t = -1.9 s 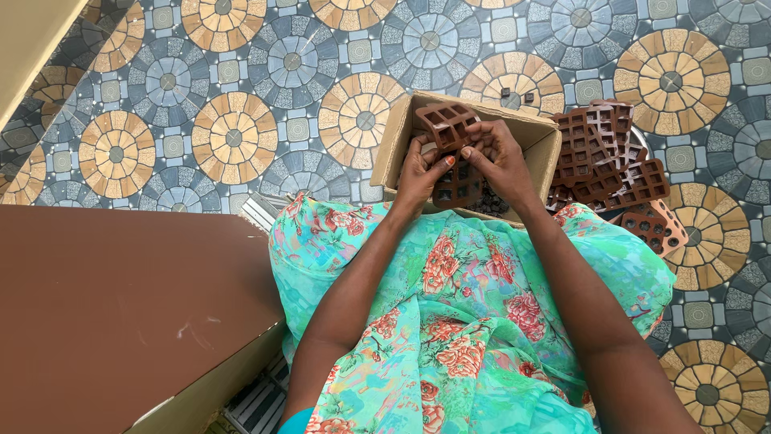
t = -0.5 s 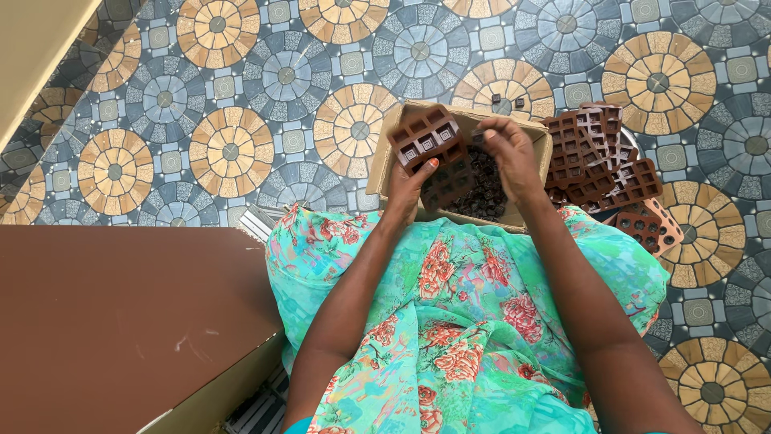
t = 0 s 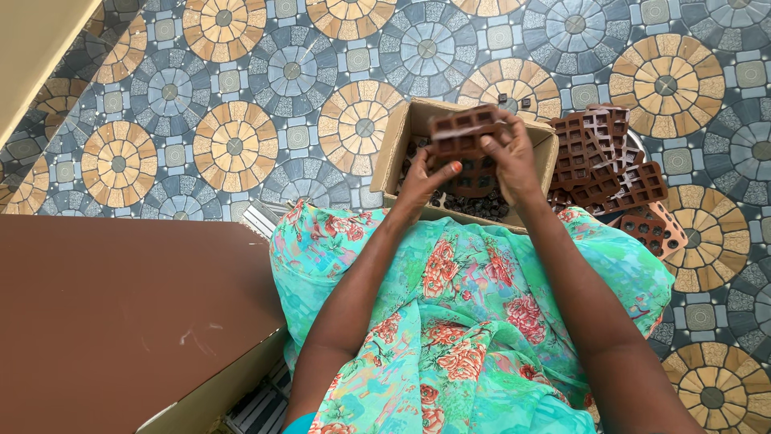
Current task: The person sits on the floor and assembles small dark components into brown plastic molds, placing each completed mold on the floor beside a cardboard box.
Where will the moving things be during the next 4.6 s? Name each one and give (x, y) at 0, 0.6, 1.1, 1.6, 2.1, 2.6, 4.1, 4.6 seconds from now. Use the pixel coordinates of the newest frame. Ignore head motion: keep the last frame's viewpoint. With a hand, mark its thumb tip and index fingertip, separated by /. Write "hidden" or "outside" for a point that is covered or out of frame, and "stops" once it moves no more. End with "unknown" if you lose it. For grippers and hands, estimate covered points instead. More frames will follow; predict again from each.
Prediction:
brown silicone mold with square cavities: (465, 142) (443, 162) (446, 156) (445, 155) (445, 145) (445, 145) (443, 146) (438, 161)
left hand: (457, 167)/(444, 146) (447, 163)/(446, 154) (448, 164)/(448, 155) (434, 155)/(431, 144) (438, 157)/(436, 145) (442, 158)/(431, 140) (445, 171)/(430, 142) (444, 166)/(442, 160)
right hand: (482, 139)/(495, 113) (464, 149)/(471, 136) (468, 149)/(466, 143) (467, 152)/(466, 144) (464, 152)/(463, 142) (478, 144)/(477, 136) (490, 134)/(485, 130) (441, 170)/(459, 147)

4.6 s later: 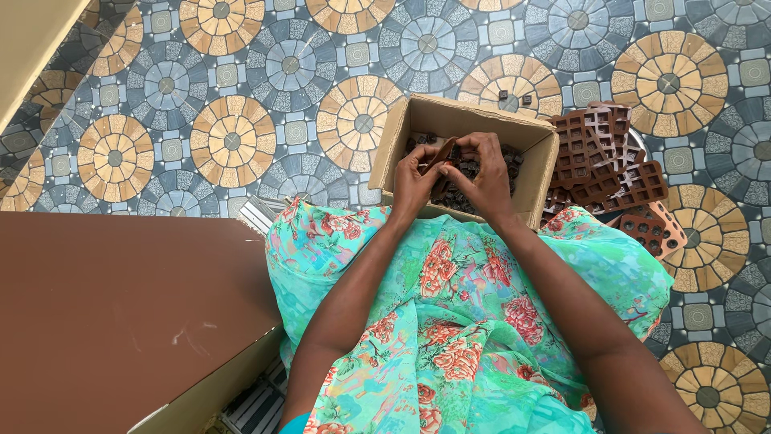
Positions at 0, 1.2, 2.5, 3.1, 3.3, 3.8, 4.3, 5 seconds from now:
brown silicone mold with square cavities: (441, 157) (444, 157) (444, 150) (453, 161) (453, 159) (457, 140) (484, 152) (678, 71)
left hand: (447, 162)/(444, 155) (438, 155)/(437, 154) (446, 159)/(442, 147) (442, 159)/(440, 142) (443, 163)/(447, 151) (441, 160)/(439, 142) (446, 142)/(434, 119) (468, 156)/(464, 157)
right hand: (444, 166)/(462, 143) (443, 166)/(458, 146) (458, 148)/(466, 135) (470, 135)/(465, 133) (447, 163)/(463, 141) (494, 136)/(500, 114) (518, 140)/(522, 127) outside

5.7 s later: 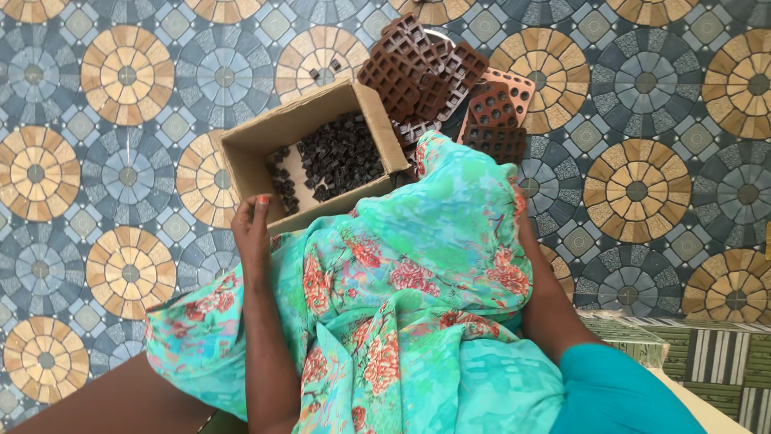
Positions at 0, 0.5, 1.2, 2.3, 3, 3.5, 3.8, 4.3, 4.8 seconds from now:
brown silicone mold with scalloped end tab: (496, 147) (491, 152) (301, 98) (269, 185) (274, 182) (272, 192) (274, 185) (282, 184) (265, 188)
left hand: (262, 199)/(270, 199) (277, 207)/(279, 204) (253, 181)/(261, 165) (269, 181)/(269, 171) (265, 183)/(260, 175) (270, 183)/(265, 173) (263, 183)/(259, 172) (268, 189)/(261, 171) (261, 184)/(262, 180)
right hand: (494, 178)/(482, 186) (490, 145)/(495, 139) (332, 98)/(329, 91) (252, 186)/(242, 166) (268, 162)/(260, 141) (254, 193)/(245, 168) (265, 172)/(260, 162) (272, 161)/(270, 150) (259, 181)/(260, 157)

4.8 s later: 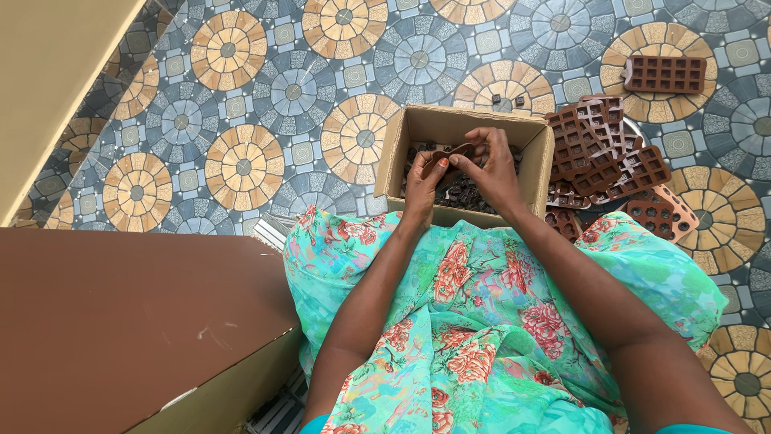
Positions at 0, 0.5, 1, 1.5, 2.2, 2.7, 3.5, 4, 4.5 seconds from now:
brown silicone mold with scalloped end tab: (448, 166) (446, 167) (445, 157) (474, 154) (449, 160) (444, 164) (438, 155) (470, 153) (454, 169)
left hand: (443, 161)/(443, 158) (436, 160)/(436, 155) (441, 158)/(438, 156) (477, 187)/(467, 158) (440, 162)/(438, 148) (430, 160)/(438, 154) (418, 156)/(422, 149) (453, 171)/(447, 155) (454, 175)/(453, 171)
right hand: (456, 158)/(469, 139) (465, 154)/(465, 131) (466, 166)/(466, 141) (496, 131)/(502, 127) (462, 152)/(465, 136) (456, 156)/(465, 144) (478, 139)/(489, 125) (480, 137)/(485, 119) (448, 170)/(455, 151)

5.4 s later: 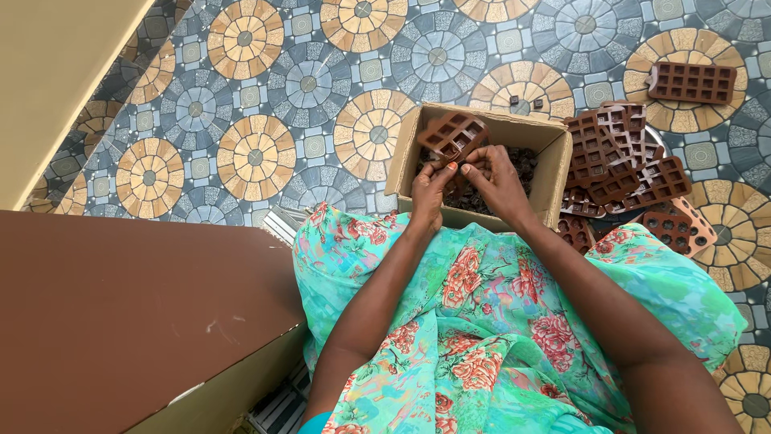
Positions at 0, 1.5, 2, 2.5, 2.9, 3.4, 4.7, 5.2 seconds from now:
left hand: (450, 166)/(450, 163) (444, 159)/(442, 157) (451, 170)/(448, 158) (448, 169)/(443, 150) (451, 165)/(445, 154) (445, 162)/(435, 147) (466, 174)/(468, 171) (456, 166)/(451, 158)
right hand: (465, 166)/(473, 160) (487, 154)/(492, 141) (468, 168)/(482, 147) (508, 144)/(504, 130) (474, 163)/(479, 148) (497, 144)/(487, 136) (468, 163)/(472, 147) (517, 128)/(512, 128)

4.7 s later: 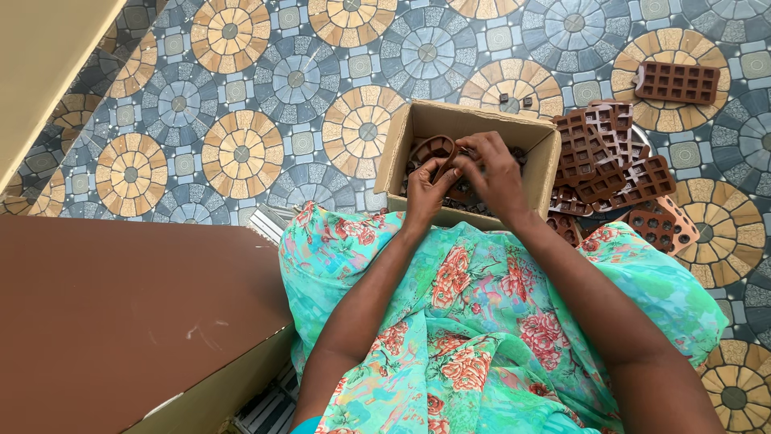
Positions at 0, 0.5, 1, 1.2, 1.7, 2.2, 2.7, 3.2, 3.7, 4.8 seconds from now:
brown silicone mold with scalloped end tab: (440, 160) (453, 158) (446, 151) (450, 147) (449, 153) (451, 149) (486, 163) (471, 174) (456, 159) (481, 173)
left hand: (457, 169)/(459, 166) (447, 161)/(442, 152) (445, 163)/(439, 152) (437, 159)/(431, 150) (435, 157)/(435, 145) (443, 161)/(431, 140) (452, 167)/(455, 159) (459, 170)/(459, 160) (446, 167)/(442, 164) (466, 164)/(453, 138)
right hand: (458, 158)/(462, 141) (508, 122)/(502, 122) (462, 156)/(466, 146) (507, 128)/(500, 121) (467, 157)/(477, 139) (522, 130)/(517, 118) (461, 165)/(475, 148) (482, 154)/(479, 154) (475, 158)/(482, 148) (482, 144)/(489, 139)

